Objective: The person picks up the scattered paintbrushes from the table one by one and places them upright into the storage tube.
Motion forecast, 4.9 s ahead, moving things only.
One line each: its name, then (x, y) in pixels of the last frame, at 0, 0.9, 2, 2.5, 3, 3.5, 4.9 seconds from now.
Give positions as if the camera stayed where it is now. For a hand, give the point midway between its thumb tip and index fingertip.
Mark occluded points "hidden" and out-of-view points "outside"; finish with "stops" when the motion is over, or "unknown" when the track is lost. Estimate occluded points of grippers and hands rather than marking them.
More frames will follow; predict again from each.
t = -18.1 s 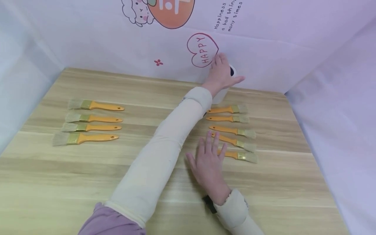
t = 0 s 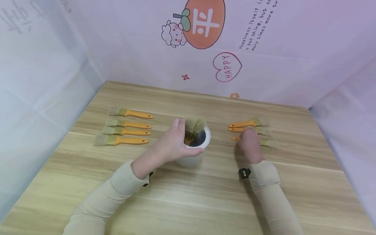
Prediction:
orange-handled paintbrush: (256, 142) (257, 144) (263, 150) (274, 145) (265, 127) (247, 120) (194, 116)
right hand: (248, 140) (253, 148) (264, 155) (276, 152) (268, 132) (241, 129) (194, 122)

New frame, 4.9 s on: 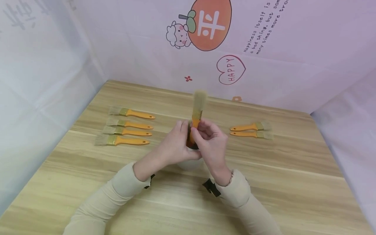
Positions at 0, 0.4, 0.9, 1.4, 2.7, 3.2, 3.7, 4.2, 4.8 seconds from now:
orange-handled paintbrush: (197, 117) (193, 135) stops
orange-handled paintbrush: (253, 134) (253, 134) (253, 134) (253, 134) (253, 134) (253, 134) (253, 134) (258, 127) (257, 136)
right hand: (197, 124) (206, 121) (209, 124) (227, 127) (247, 134) (252, 132) (254, 130) (250, 135) (258, 142)

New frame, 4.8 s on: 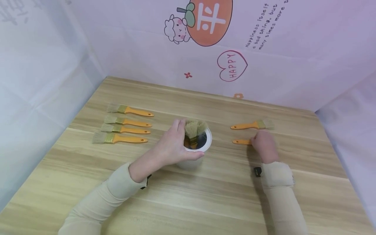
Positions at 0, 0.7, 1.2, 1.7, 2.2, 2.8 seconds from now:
orange-handled paintbrush: (254, 142) (261, 152) (266, 147) (268, 143) (255, 123) (229, 122)
right hand: (259, 141) (263, 147) (271, 146) (271, 149) (258, 126) (229, 121)

